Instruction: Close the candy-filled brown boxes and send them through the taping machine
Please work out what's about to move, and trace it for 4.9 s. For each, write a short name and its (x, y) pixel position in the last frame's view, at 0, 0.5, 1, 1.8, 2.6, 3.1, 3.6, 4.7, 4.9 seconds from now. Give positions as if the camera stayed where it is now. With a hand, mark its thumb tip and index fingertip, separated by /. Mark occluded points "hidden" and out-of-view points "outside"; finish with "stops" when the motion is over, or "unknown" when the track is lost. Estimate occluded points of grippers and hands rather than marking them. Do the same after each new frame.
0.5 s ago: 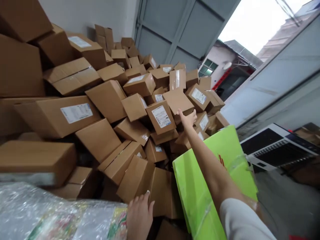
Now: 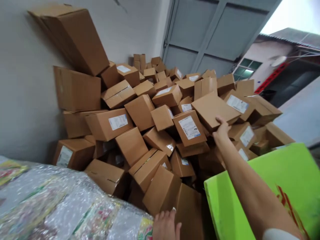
plain brown cardboard box: (204, 103) (197, 96) stops
small brown cardboard box: (162, 117) (162, 117) (162, 117) (160, 115) (180, 144) (193, 164) (202, 185) outside outside
left hand: (175, 224)/(175, 211) (174, 219)/(175, 211) (176, 220)/(176, 211) (174, 220)/(176, 213) (180, 219)/(176, 208) (183, 222)/(179, 210) (183, 222)/(178, 210) (181, 217)/(177, 203) (183, 216)/(175, 203)

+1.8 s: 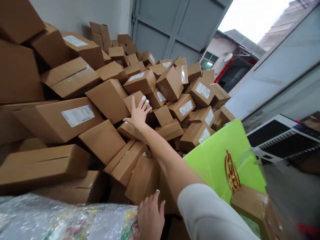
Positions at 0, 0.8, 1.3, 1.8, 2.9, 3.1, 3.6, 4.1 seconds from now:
small brown cardboard box: (135, 103) (158, 131) (171, 147) (179, 163) (183, 208) (188, 209) (194, 215) (191, 207)
lime green cardboard sheet: (225, 170) (225, 170) (225, 170) (225, 170) (225, 170) (225, 170) (257, 206) (255, 216)
left hand: (157, 200)/(159, 192) (163, 197)/(159, 189) (166, 198)/(161, 190) (165, 198)/(161, 190) (163, 194)/(159, 185) (165, 193)/(157, 185) (193, 225)/(182, 195) outside/(191, 198)
right hand: (127, 117)/(137, 95) (162, 133)/(151, 113) (168, 147)/(160, 139) (170, 155)/(168, 151) outside outside outside outside/(216, 237)

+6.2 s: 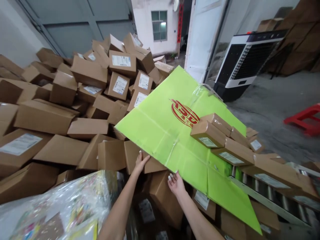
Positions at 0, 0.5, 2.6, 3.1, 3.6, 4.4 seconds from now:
brown box with shipping label: (63, 87) (63, 87) (54, 92) hidden hidden (112, 125)
right hand: (176, 169)/(173, 172) (167, 173)/(168, 173) (60, 85)/(73, 81) unknown

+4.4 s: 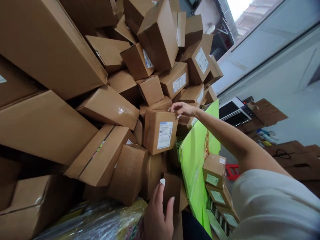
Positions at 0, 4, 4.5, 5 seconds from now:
brown box with shipping label: (160, 131) (166, 149) stops
taped brown cardboard box: (110, 107) (126, 118) (128, 113) (137, 103)
left hand: (168, 199)/(163, 183) (163, 193)/(162, 180) (167, 191)/(161, 179) (124, 194)/(130, 183)
right hand: (176, 115)/(172, 112) (152, 126)/(140, 115) (133, 134)/(146, 108) (166, 145)/(172, 107)

